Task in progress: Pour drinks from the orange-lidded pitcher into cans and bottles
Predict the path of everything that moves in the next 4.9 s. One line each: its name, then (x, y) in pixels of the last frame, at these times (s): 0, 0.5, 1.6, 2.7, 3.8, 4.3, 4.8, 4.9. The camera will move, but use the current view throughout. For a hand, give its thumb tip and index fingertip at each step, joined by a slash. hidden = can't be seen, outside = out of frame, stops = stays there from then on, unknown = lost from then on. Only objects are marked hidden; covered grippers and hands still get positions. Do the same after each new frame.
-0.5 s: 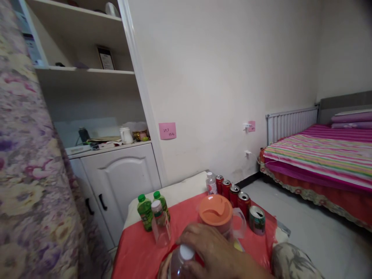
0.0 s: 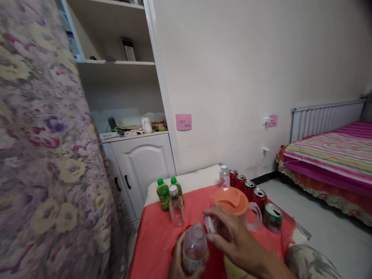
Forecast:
clear plastic bottle with white printed label: (195, 250) hidden (190, 242) hidden (191, 245) (190, 248) stops
white bottle cap: (209, 225) outside (261, 236) (259, 240) stops
right hand: (211, 237)/(204, 216) outside/(230, 270) (261, 231)/(258, 234) (268, 245)/(262, 233) (268, 241)/(263, 232) unknown

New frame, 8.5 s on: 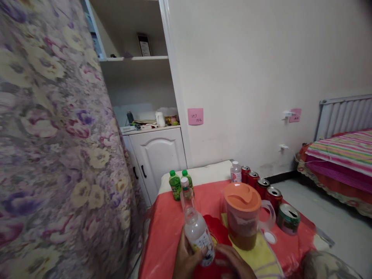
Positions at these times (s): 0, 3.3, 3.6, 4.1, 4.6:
left hand: (205, 247)/(197, 224) (212, 242)/(198, 222) (212, 242)/(198, 222) (212, 240)/(199, 223) (208, 237)/(197, 223)

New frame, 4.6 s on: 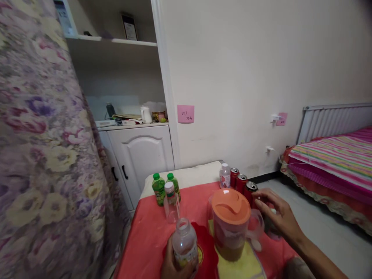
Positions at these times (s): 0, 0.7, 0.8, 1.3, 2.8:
right hand: (254, 201)/(251, 200) (234, 209)/(232, 206) (233, 208)/(231, 208) (232, 211)/(230, 209) (257, 202)/(264, 216)

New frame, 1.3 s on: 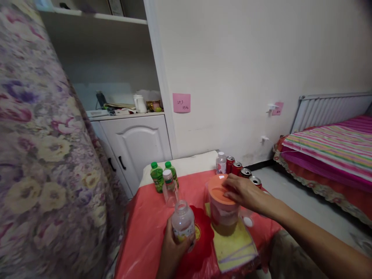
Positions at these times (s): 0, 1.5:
right hand: (226, 193)/(224, 191) (249, 184)/(255, 197)

